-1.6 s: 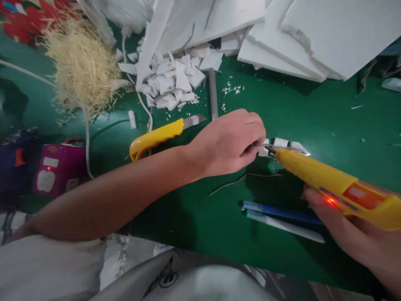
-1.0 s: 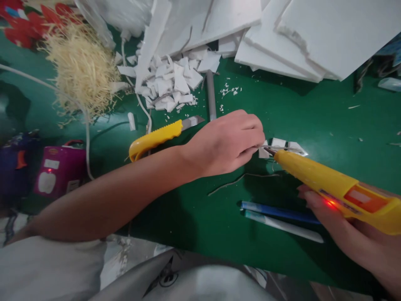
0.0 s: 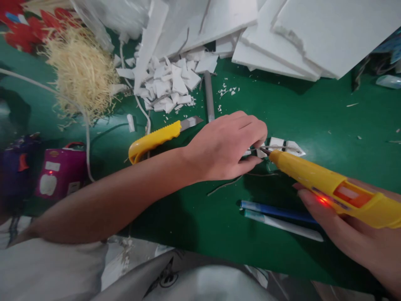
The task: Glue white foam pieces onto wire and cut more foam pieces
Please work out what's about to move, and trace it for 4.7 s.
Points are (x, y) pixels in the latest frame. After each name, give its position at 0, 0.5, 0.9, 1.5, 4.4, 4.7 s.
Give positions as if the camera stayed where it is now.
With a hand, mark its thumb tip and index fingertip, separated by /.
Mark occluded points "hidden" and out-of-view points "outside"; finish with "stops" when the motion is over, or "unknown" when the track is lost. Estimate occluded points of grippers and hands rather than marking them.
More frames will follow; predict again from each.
yellow hot glue gun: (340, 191) (339, 191) (341, 192) (341, 192) (366, 191) (386, 195)
left hand: (256, 154)/(255, 149) (256, 151)/(285, 133) (256, 152)/(255, 152) (257, 152)/(252, 153) (248, 151)/(256, 138) (237, 151)/(251, 134)
right hand: (302, 191)/(318, 207) (300, 191)/(315, 205) (297, 194)/(312, 207) (297, 193)/(310, 204) (315, 200)/(310, 189) (327, 196)/(316, 191)

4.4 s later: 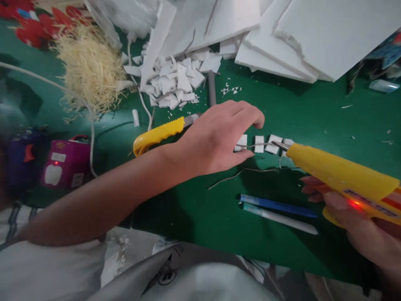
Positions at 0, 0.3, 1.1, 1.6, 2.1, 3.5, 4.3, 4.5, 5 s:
yellow hot glue gun: (357, 184) (374, 185) (328, 178) (324, 181) (326, 181) (321, 182) (313, 181) stops
left hand: (248, 147)/(257, 134) (238, 147)/(251, 131) (226, 150)/(246, 135) (232, 153)/(244, 135) (232, 145)/(252, 136) (236, 139)/(254, 132) stops
right hand: (311, 193)/(306, 184) (321, 187)/(311, 184) (286, 179)/(282, 183) (286, 185)/(283, 187) (287, 186)/(282, 183) (287, 194)/(279, 188) (279, 183)/(280, 191) (277, 184)/(279, 194) (273, 184)/(278, 193)

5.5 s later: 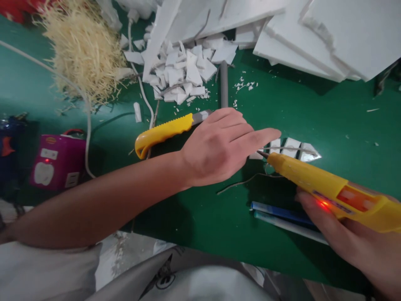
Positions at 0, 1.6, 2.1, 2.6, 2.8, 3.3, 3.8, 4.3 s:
yellow hot glue gun: (338, 193) (338, 195) (338, 194) (340, 195) (342, 195) (341, 194) (341, 194) (348, 196)
left hand: (249, 142)/(278, 136) (251, 150)/(275, 135) (255, 156)/(251, 154) (253, 152)/(275, 137) (252, 152)/(280, 135) (256, 153)/(252, 148) (256, 155)/(251, 150) (255, 154)/(249, 150)
right hand: (297, 197)/(296, 201) (310, 209)/(306, 211) (299, 200)/(306, 210) (292, 193)/(308, 210) (292, 199)/(307, 208) (301, 200)/(298, 196) (298, 201)/(297, 199) (294, 205)/(303, 203)

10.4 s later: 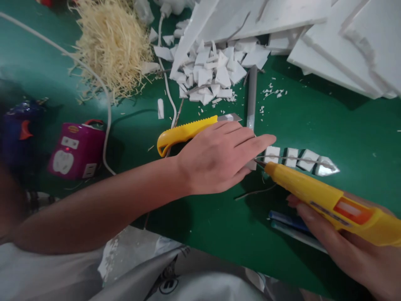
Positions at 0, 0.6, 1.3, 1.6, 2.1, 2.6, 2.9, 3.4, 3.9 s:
yellow hot glue gun: (333, 208) (335, 207) (333, 206) (333, 207) (336, 207) (335, 201) (333, 200) (334, 203) (335, 205)
left hand: (251, 163)/(269, 141) (251, 162)/(269, 141) (251, 161)/(269, 142) (251, 161)/(269, 140) (250, 159)/(271, 141) (249, 157)/(273, 139) (250, 159)/(274, 139) (251, 159)/(273, 139) (246, 154)/(270, 137)
right hand: (295, 199)/(305, 217) (298, 206)/(293, 204) (299, 208)/(290, 203) (292, 203)/(289, 204) (303, 211)/(296, 211) (296, 207)/(288, 191) (295, 202)/(287, 194) (297, 210)/(283, 196) (294, 201)/(291, 202)

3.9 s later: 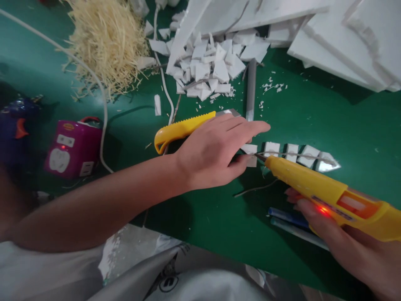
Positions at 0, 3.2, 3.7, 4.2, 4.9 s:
yellow hot glue gun: (336, 201) hidden hidden outside outside
left hand: (245, 150)/(269, 132) (250, 161)/(266, 136) (249, 159)/(264, 133) (249, 154)/(261, 128) (250, 157)/(264, 128)

